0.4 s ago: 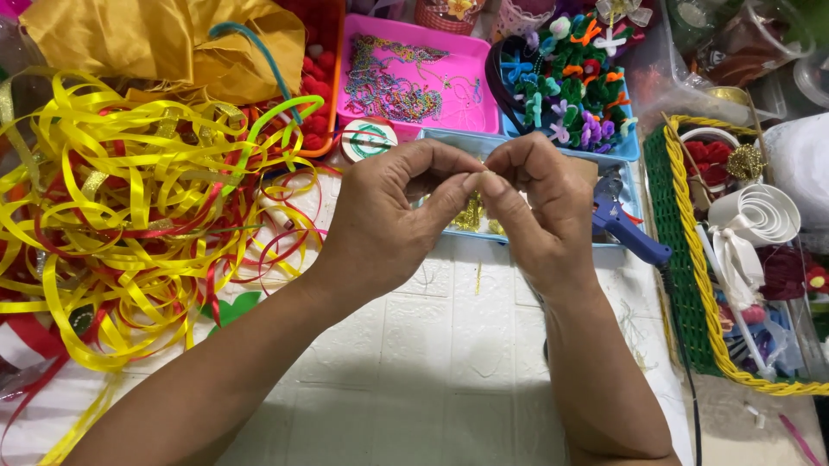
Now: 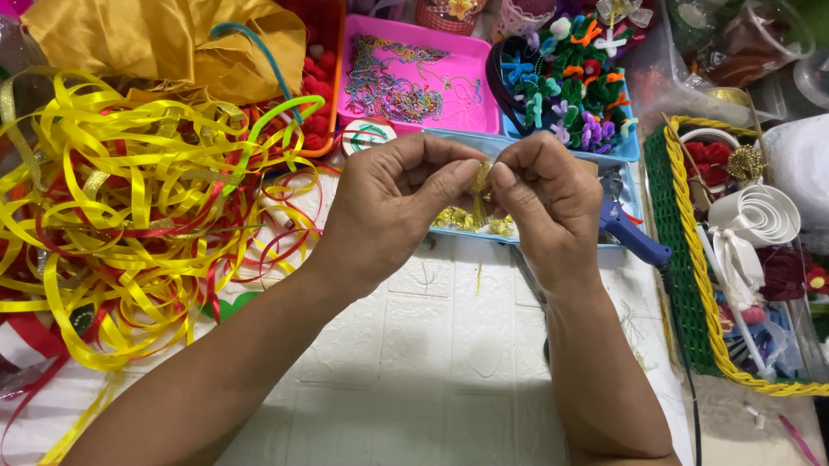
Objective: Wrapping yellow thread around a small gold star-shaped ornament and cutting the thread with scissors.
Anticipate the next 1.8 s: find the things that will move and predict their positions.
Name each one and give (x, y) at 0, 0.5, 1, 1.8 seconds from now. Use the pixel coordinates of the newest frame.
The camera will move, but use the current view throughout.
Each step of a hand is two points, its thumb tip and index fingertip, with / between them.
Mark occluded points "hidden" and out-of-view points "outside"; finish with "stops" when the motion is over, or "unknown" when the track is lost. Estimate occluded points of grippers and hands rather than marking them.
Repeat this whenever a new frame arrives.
small gold ornament with yellow thread: (482, 177) (482, 173) (470, 162) (459, 151)
left hand: (475, 170)/(484, 164) (477, 183)/(477, 175) (466, 169)/(470, 167) (457, 159)/(455, 152)
right hand: (497, 166)/(499, 183) (499, 163)/(502, 178) (486, 174)/(487, 189) (456, 180)/(465, 194)

